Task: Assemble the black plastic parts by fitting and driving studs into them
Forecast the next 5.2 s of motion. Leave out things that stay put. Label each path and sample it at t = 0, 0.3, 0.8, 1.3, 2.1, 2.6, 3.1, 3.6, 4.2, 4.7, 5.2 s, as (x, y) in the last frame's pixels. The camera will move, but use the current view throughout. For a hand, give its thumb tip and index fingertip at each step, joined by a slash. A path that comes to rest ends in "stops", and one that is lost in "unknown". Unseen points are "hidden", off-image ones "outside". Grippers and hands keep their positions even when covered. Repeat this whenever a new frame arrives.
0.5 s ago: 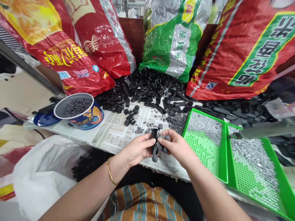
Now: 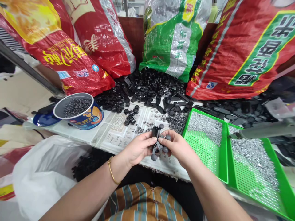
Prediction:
black plastic clamp assembly with knobbed arms: (158, 142) (158, 142) (157, 141) (158, 142) (149, 144) (149, 142) (152, 142) (147, 135) (148, 136) stops
flat black plastic cover plate: hidden hidden hidden hidden hidden (177, 109) (165, 138) (152, 140) (150, 139) (152, 138) (152, 137)
left hand: (158, 139)/(160, 135) (158, 140)/(161, 135) (160, 144)/(158, 131) (160, 147)/(156, 129) (153, 143)/(149, 131) (151, 138)/(148, 132) (155, 140)/(149, 130) (150, 136)/(143, 126) (147, 136)/(144, 132) (149, 136)/(147, 129) (147, 131)/(145, 130)
right hand: (159, 138)/(162, 138) (159, 138)/(162, 137) (159, 140)/(161, 135) (159, 139)/(162, 135) (161, 133)/(156, 129) (176, 111)/(174, 110) (171, 137)/(172, 133) (159, 142)/(161, 144) (157, 140)/(160, 141) (159, 138)/(157, 140) (158, 144)/(156, 141)

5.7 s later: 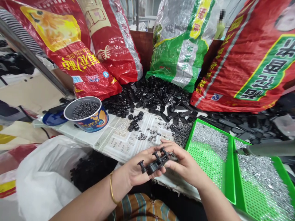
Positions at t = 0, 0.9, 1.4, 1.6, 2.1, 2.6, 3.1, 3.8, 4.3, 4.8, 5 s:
black plastic clamp assembly with knobbed arms: (154, 163) (162, 151) (162, 153) (162, 155) (163, 156) (169, 167) (174, 166) (173, 164) stops
flat black plastic cover plate: (157, 166) (162, 156) (162, 157) (163, 159) (163, 161) (169, 170) (175, 167) (174, 164) stops
gray electric screwdriver: (273, 149) (273, 149) (273, 149) (273, 149) (273, 149) (273, 149) outside (283, 160) (258, 152) (288, 166) (274, 163)
left hand: (159, 153)/(163, 150) (155, 156)/(154, 154) (158, 159)/(154, 159) (157, 160)/(154, 159) (157, 161)/(154, 161) (165, 174)/(166, 173) (177, 162)/(173, 163) (176, 160)/(171, 162) stops
right hand: (165, 161)/(162, 155) (172, 159)/(172, 156) (173, 160)/(173, 156) (173, 161)/(174, 158) (173, 163)/(173, 162) (173, 172)/(175, 170) (282, 150)/outside (242, 152)/(227, 145) (229, 147)/(218, 142) (272, 164)/(235, 153) (254, 161)/(224, 151)

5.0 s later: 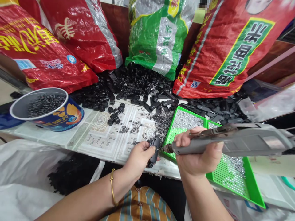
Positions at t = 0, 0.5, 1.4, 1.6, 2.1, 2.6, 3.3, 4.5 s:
black plastic clamp assembly with knobbed arms: (153, 151) (153, 151) (161, 151) (154, 150) (151, 157) (151, 156) (152, 156) (149, 147)
flat black plastic cover plate: (154, 151) (154, 152) (162, 151) (155, 150) (152, 158) (152, 157) (153, 156) (150, 149)
gray electric screwdriver: (230, 142) (219, 145) hidden (259, 149) (220, 129) (218, 129) (227, 138) hidden
left hand: (157, 147)/(153, 151) (157, 147)/(153, 151) (164, 147)/(157, 147) (158, 146)/(151, 138) (157, 147)/(154, 146) (157, 148)/(152, 146) (157, 149)/(152, 145) (156, 143)/(153, 140)
right hand: (219, 140)/(195, 134) (201, 146)/(187, 141) (262, 195)/(212, 154) (242, 153)/(215, 138) (204, 129)/(194, 125) (200, 129)/(191, 124) (213, 140)/(192, 133) (231, 160)/(213, 141)

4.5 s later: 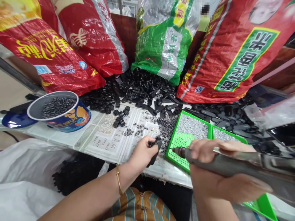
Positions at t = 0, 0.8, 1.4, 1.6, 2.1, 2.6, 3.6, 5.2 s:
black plastic clamp assembly with knobbed arms: (154, 151) (178, 141) (159, 138) (159, 139) (159, 141) (158, 146) (158, 148) (170, 159)
flat black plastic cover plate: (155, 152) (179, 142) (160, 139) (160, 140) (160, 142) (159, 147) (159, 148) (170, 161)
gray electric screwdriver: (242, 167) (224, 132) (232, 137) (225, 134) (244, 140) (240, 147) (235, 160) (212, 145)
left hand: (161, 147)/(157, 144) (174, 155)/(170, 153) (157, 146)/(153, 148) (155, 146)/(153, 148) (155, 147)/(153, 149) (156, 150)/(154, 153) (158, 151)/(155, 153) (159, 173)/(156, 166)
right hand: (238, 166)/(220, 147) (189, 132)/(192, 135) (214, 133)/(204, 129) (208, 130)/(200, 128) (227, 135)/(212, 129) (245, 144)/(208, 136) (212, 161)/(192, 153) unknown

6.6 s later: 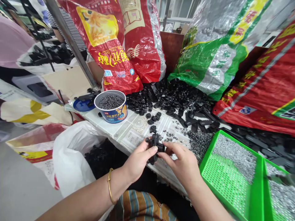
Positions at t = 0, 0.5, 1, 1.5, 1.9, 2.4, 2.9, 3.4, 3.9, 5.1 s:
black plastic clamp assembly with knobbed arms: (154, 149) (158, 150) (161, 152) (171, 159) (210, 190) (227, 200) stops
flat black plastic cover plate: (156, 149) (160, 150) (164, 153) (172, 160) (212, 191) (228, 202) (227, 203) (227, 203) stops
gray electric screwdriver: (285, 180) (285, 180) (285, 180) (285, 180) outside hidden hidden hidden hidden hidden
left hand: (157, 146)/(160, 139) (160, 149)/(163, 145) (163, 148)/(165, 149) (176, 153)/(176, 157) (218, 184)/(214, 188) (235, 195)/(231, 201) (233, 196)/(232, 203) (235, 196)/(231, 202) (239, 197)/(230, 201) (239, 200)/(230, 202)
right hand: (160, 153)/(162, 145) (164, 157)/(164, 146) (167, 157)/(172, 156) (266, 188)/(288, 186) outside unknown

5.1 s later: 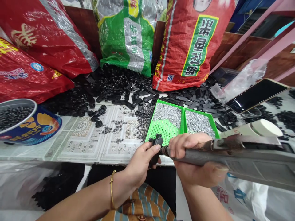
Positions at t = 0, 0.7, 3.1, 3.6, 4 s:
black plastic clamp assembly with knobbed arms: (155, 151) (119, 151) hidden hidden hidden
flat black plastic cover plate: (156, 152) (120, 152) hidden hidden hidden
gray electric screwdriver: (233, 158) (237, 142) (200, 105) stops
left hand: (159, 145)/(158, 150) (117, 145)/(123, 149) (96, 88)/(100, 91) (103, 91)/(106, 92) (104, 100)/(107, 100)
right hand: (223, 166)/(190, 148) (222, 143)/(215, 130) unknown

